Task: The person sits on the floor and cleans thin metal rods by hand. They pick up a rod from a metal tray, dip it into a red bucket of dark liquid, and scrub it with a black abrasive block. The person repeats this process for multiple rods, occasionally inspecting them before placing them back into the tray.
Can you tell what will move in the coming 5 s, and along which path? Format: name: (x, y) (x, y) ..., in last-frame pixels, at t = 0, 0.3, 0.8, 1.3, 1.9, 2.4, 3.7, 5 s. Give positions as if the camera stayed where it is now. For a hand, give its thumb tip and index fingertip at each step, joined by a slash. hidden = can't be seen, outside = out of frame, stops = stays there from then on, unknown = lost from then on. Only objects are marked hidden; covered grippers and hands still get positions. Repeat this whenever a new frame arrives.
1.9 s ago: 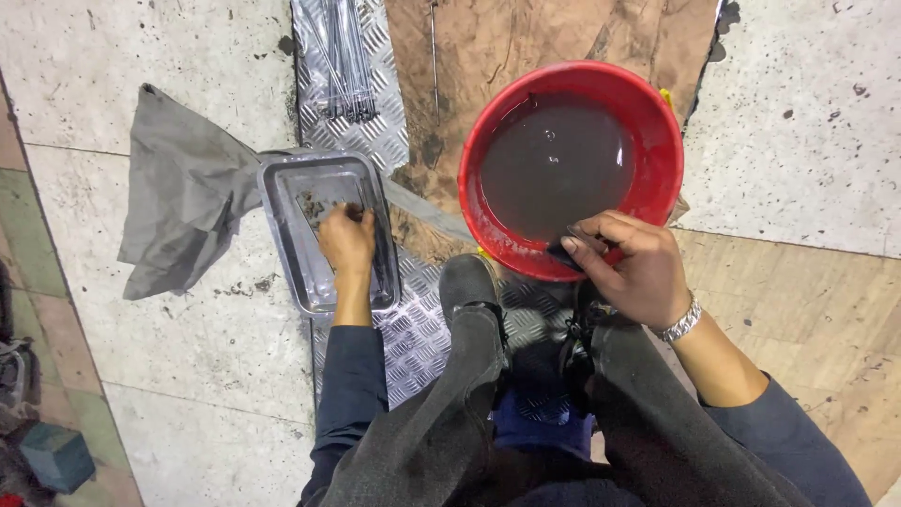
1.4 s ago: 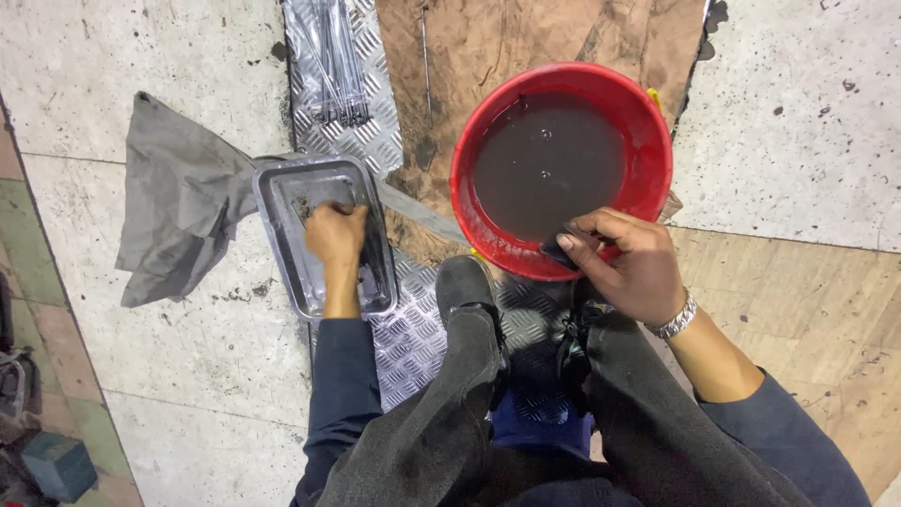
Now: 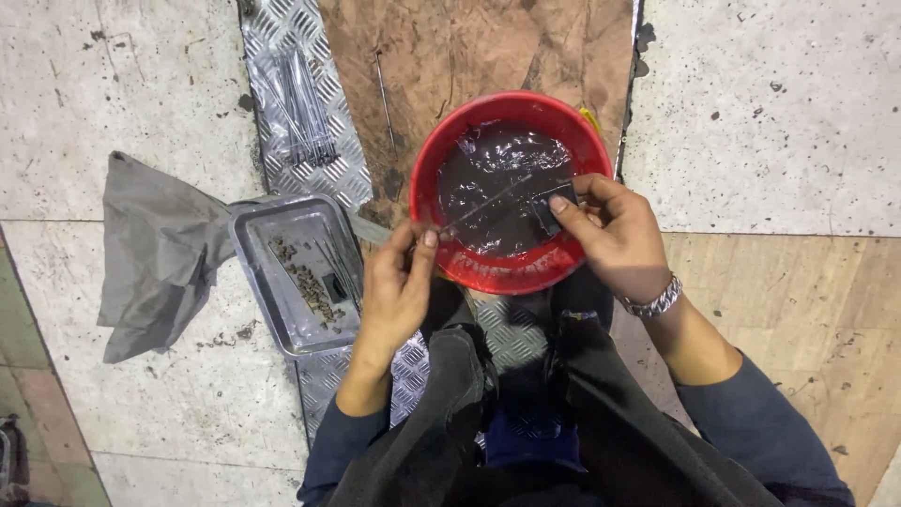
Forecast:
black abrasive block: (552, 207) (573, 188) (529, 241) (567, 217) (530, 245) (528, 257) (567, 234) (541, 239)
thin metal rod: (483, 207) (484, 219) (504, 233) (515, 233) (523, 230) (519, 246) (510, 281) (523, 251)
left hand: (428, 238)/(441, 239) (430, 246)/(441, 251) (450, 247)/(468, 260) (461, 247)/(481, 266) (493, 279)/(506, 288) (487, 288)/(498, 292) (480, 298)/(477, 317) (487, 291)/(506, 297)
right hand: (559, 205)/(560, 199) (579, 182)/(573, 178) (530, 236)/(540, 228) (578, 214)/(590, 209) (526, 240)/(525, 228) (533, 258)/(527, 258) (565, 231)/(569, 233) (545, 237)/(545, 227)

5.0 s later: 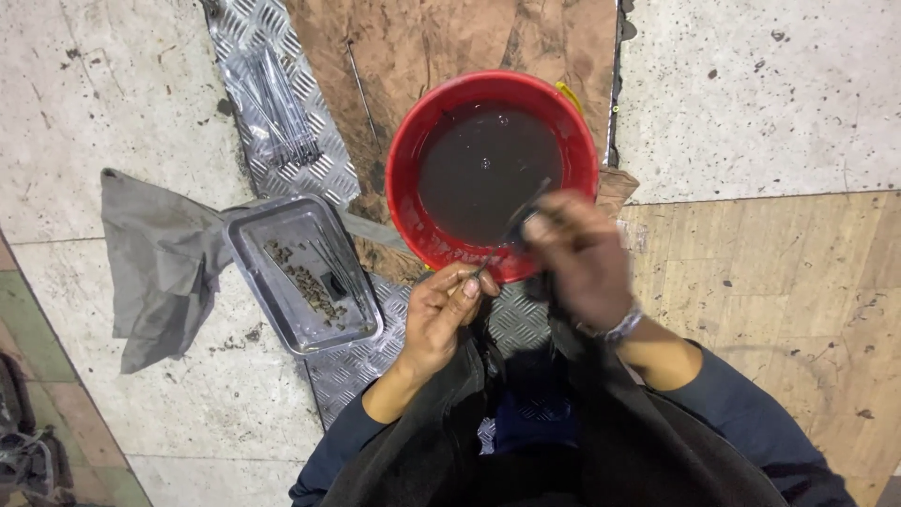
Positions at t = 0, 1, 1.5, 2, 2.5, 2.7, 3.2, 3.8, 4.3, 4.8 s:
black abrasive block: (524, 224) (493, 253) (508, 245) (525, 236) (502, 258) (505, 255) (494, 269) (522, 241) (528, 237) (520, 242)
thin metal rod: (507, 238) (489, 246) (497, 245) (499, 261) (493, 252) (495, 253) (493, 252) (500, 259) stops
left hand: (473, 282)/(494, 287) (464, 268)/(474, 282) (476, 273)/(490, 296) (474, 285)/(482, 306) (468, 281)/(477, 312) (470, 282)/(477, 313) (470, 284)/(477, 311) (474, 287)/(483, 307) stops
right hand: (527, 222)/(528, 211) (491, 248)/(499, 243) (510, 243)/(506, 244) (529, 229)/(527, 233) (502, 249)/(507, 250) (510, 259)/(512, 252) (493, 266)/(499, 256) (529, 234)/(533, 236) (536, 233)/(545, 229) (532, 242)/(536, 241)

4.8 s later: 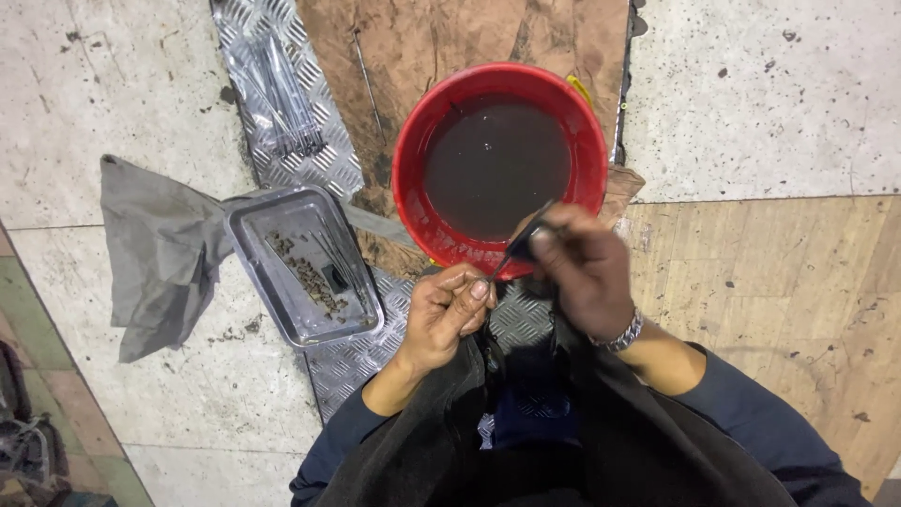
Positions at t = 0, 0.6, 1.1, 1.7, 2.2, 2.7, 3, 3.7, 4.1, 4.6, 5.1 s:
black abrasive block: (528, 238) (524, 240) (513, 247) (516, 242) (531, 231) (641, 164) (579, 210) (568, 212) (575, 199) (553, 216) (549, 237)
thin metal rod: (508, 258) (505, 254) (495, 258) (494, 258) (489, 270) (457, 282) (459, 241) (456, 269) (506, 232) (510, 242) (498, 242)
left hand: (484, 284)/(495, 303) (475, 282)/(486, 307) (466, 274)/(484, 308) (466, 268)/(468, 314) (468, 271)/(460, 310) (456, 274)/(459, 299) (461, 244)/(478, 232) (410, 215)/(435, 214) (493, 280)/(500, 258) (487, 280)/(493, 248) (458, 253)/(462, 253)
right hand: (540, 238)/(545, 236) (530, 236)/(528, 236) (517, 242)/(523, 244) (522, 243)/(522, 245) (536, 226)/(539, 226) (653, 155)/(644, 151) (583, 207)/(571, 201) (574, 209)/(554, 198) (583, 196)/(562, 186) (552, 218)/(548, 209) (552, 238)/(555, 228)

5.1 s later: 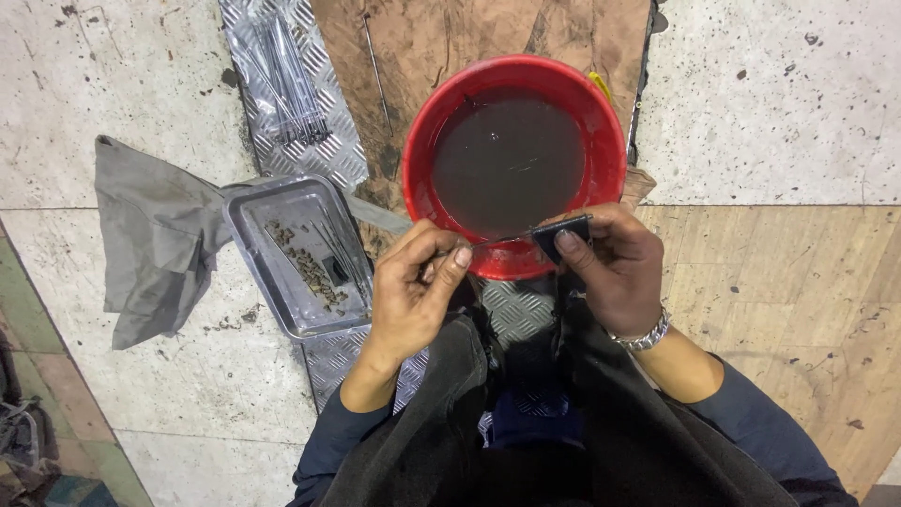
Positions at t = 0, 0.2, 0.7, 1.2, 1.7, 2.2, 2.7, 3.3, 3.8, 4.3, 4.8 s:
black abrasive block: (562, 237) (525, 263) (558, 251) (523, 268) (560, 247) (520, 265) (547, 242) (530, 259) (536, 286) (513, 242) (533, 252)
thin metal rod: (510, 241) (542, 251) (535, 257) (549, 268) (532, 257) (545, 265) (516, 251) (512, 264) (522, 236) (532, 208) (540, 209)
left hand: (468, 251)/(472, 250) (483, 266)/(493, 270) (479, 259)/(488, 267) (493, 268)/(497, 274) (471, 263)/(476, 272) (494, 267)/(498, 275) (460, 258)/(465, 267) (503, 282)/(500, 270) (506, 277)/(513, 269) (494, 246)/(499, 239) (519, 283)/(521, 297)
right hand: (564, 238)/(568, 228) (520, 265)/(523, 256) (555, 253)/(562, 243) (521, 271)/(527, 267) (557, 245)/(566, 244) (522, 262)/(526, 260) (546, 242)/(553, 241) (531, 248)/(528, 254) (525, 268)/(529, 290) (500, 264)/(516, 252) (525, 239)/(533, 257)

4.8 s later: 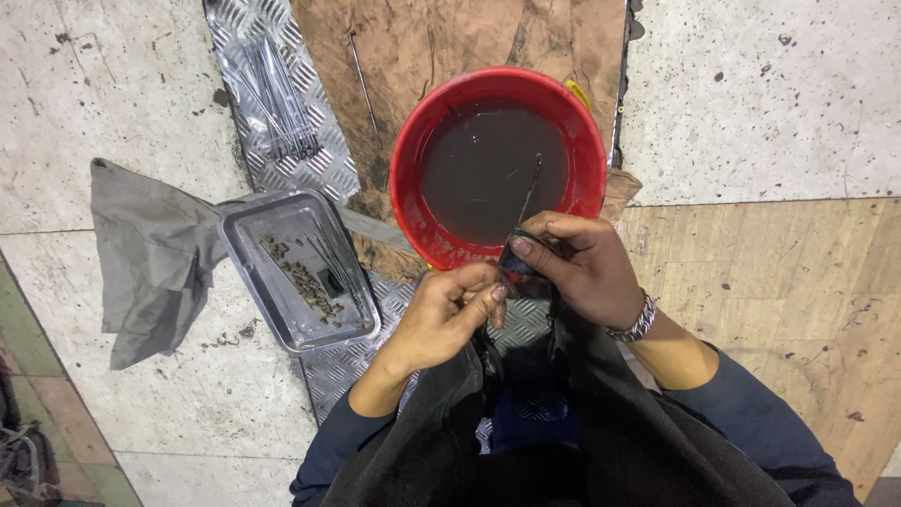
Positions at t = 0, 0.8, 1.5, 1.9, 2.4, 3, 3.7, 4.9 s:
black abrasive block: (518, 258) (563, 204) (521, 262) (549, 221) (533, 246) (548, 227) (521, 258) (558, 231)
thin metal rod: (524, 215) (532, 236) (523, 231) (525, 254) (519, 253) (522, 260) (516, 247) (531, 258)
left hand: (506, 288)/(509, 302) (494, 295)/(500, 298) (483, 298)/(497, 328) (486, 310)/(496, 344) (483, 317)/(496, 349) (483, 326)/(499, 360) (486, 318)/(498, 352) (501, 318)/(502, 342)
right hand: (509, 245)/(518, 262) (563, 188)/(565, 191) (514, 255)/(522, 256) (555, 206)/(552, 212) (530, 243)/(534, 255) (563, 213)/(558, 214) (522, 250)/(533, 246) (568, 218)/(566, 222)

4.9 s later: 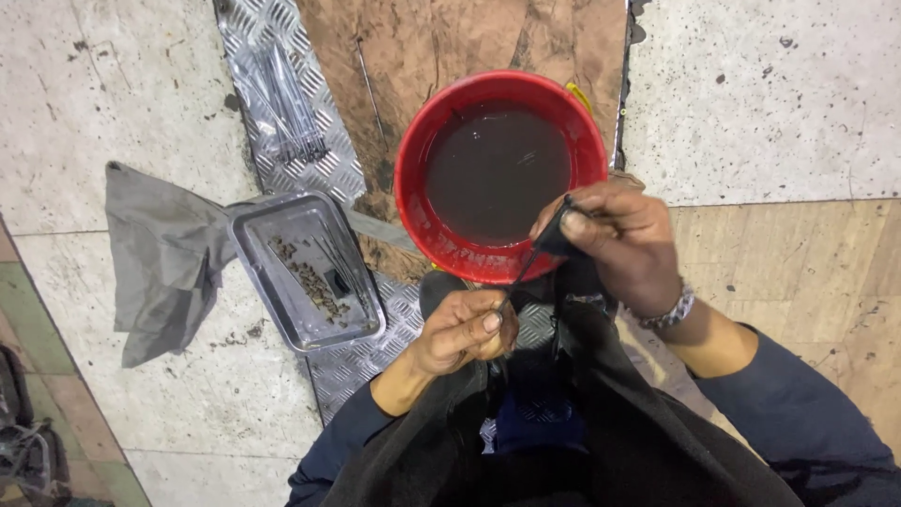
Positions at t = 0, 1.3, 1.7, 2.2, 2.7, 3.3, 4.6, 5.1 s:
black abrasive block: (559, 230) (525, 262) (542, 234) (542, 237) (533, 251) (558, 226) (551, 231) (512, 259)
thin metal rod: (532, 258) (529, 236) (529, 241) (526, 255) (523, 257) (528, 255) (529, 244) (515, 237)
left hand: (503, 316)/(504, 340) (497, 303)/(521, 315) (489, 296)/(504, 322) (495, 310)/(516, 343) (499, 308)/(500, 338) (497, 304)/(505, 338) (497, 288)/(507, 277) (478, 269)/(487, 281)
right hand: (568, 217)/(566, 221) (526, 253)/(532, 250) (547, 224)/(551, 225) (556, 232)/(558, 228) (539, 245)/(545, 239) (562, 210)/(560, 218) (544, 222)/(555, 228) (509, 254)/(514, 258)

